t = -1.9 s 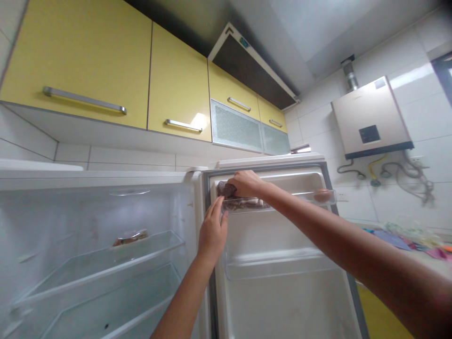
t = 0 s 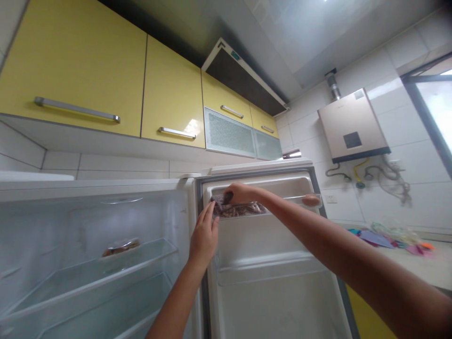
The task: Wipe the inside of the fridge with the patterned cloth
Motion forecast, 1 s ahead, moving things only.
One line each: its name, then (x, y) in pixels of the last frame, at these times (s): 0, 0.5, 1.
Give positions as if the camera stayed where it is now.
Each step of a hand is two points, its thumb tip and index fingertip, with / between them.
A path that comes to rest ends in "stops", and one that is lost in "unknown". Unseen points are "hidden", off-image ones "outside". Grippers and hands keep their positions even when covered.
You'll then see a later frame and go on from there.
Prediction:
brown patterned cloth: (237, 206) (251, 199) (287, 197)
right hand: (229, 204)/(226, 201) (255, 193)/(248, 195) (289, 190)/(284, 191)

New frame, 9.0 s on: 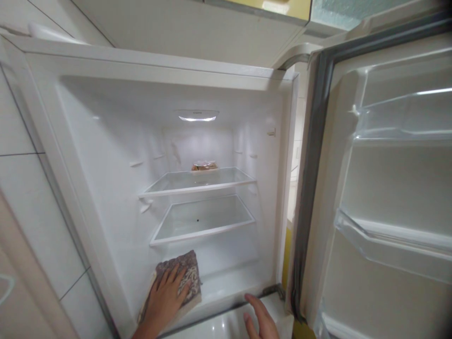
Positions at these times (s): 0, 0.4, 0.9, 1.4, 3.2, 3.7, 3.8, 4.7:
brown patterned cloth: (173, 283) (190, 282) (235, 267) (187, 277) (177, 278) (183, 248) (183, 243) (195, 286)
left hand: (185, 285)/(184, 269) (208, 284)/(206, 269) (253, 269)/(247, 256) (200, 276)/(196, 263) (193, 279)/(187, 266) (196, 248)/(193, 240) (197, 245)/(194, 235) (215, 296)/(212, 274)
right hand: (245, 314)/(243, 297) (244, 285)/(241, 269) (256, 277)/(253, 264) (251, 288)/(251, 274) (255, 290)/(251, 275) (256, 293)/(251, 276) (257, 295)/(252, 276) (255, 291)/(250, 277)

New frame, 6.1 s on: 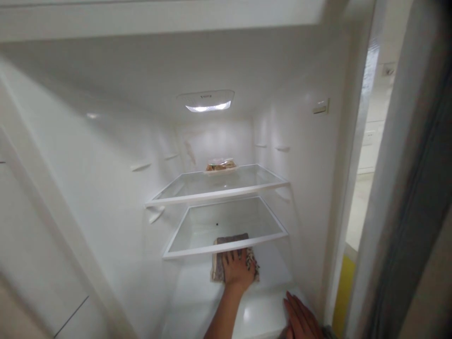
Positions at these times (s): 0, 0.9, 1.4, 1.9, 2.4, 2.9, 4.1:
brown patterned cloth: (234, 258) (257, 295) (261, 248) (254, 233) (204, 239) (239, 248) hidden
left hand: (253, 261)/(245, 248) (285, 318)/(275, 286) (277, 253)/(271, 239) (265, 240)/(258, 228) (220, 253)/(213, 235) (254, 252)/(252, 240) unknown

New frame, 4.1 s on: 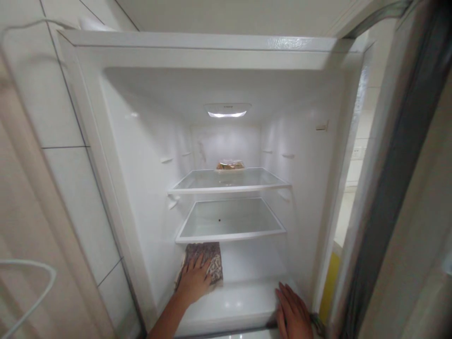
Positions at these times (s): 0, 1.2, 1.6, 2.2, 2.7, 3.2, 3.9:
brown patterned cloth: hidden (267, 274) (264, 276) (199, 282) (199, 289) (227, 263) (287, 260)
right hand: (279, 308)/(276, 293) (288, 309)/(289, 288) (284, 307)/(286, 286) (284, 307)/(284, 287) (282, 308)/(282, 288) (283, 309)/(282, 289) (272, 289)/(264, 269)

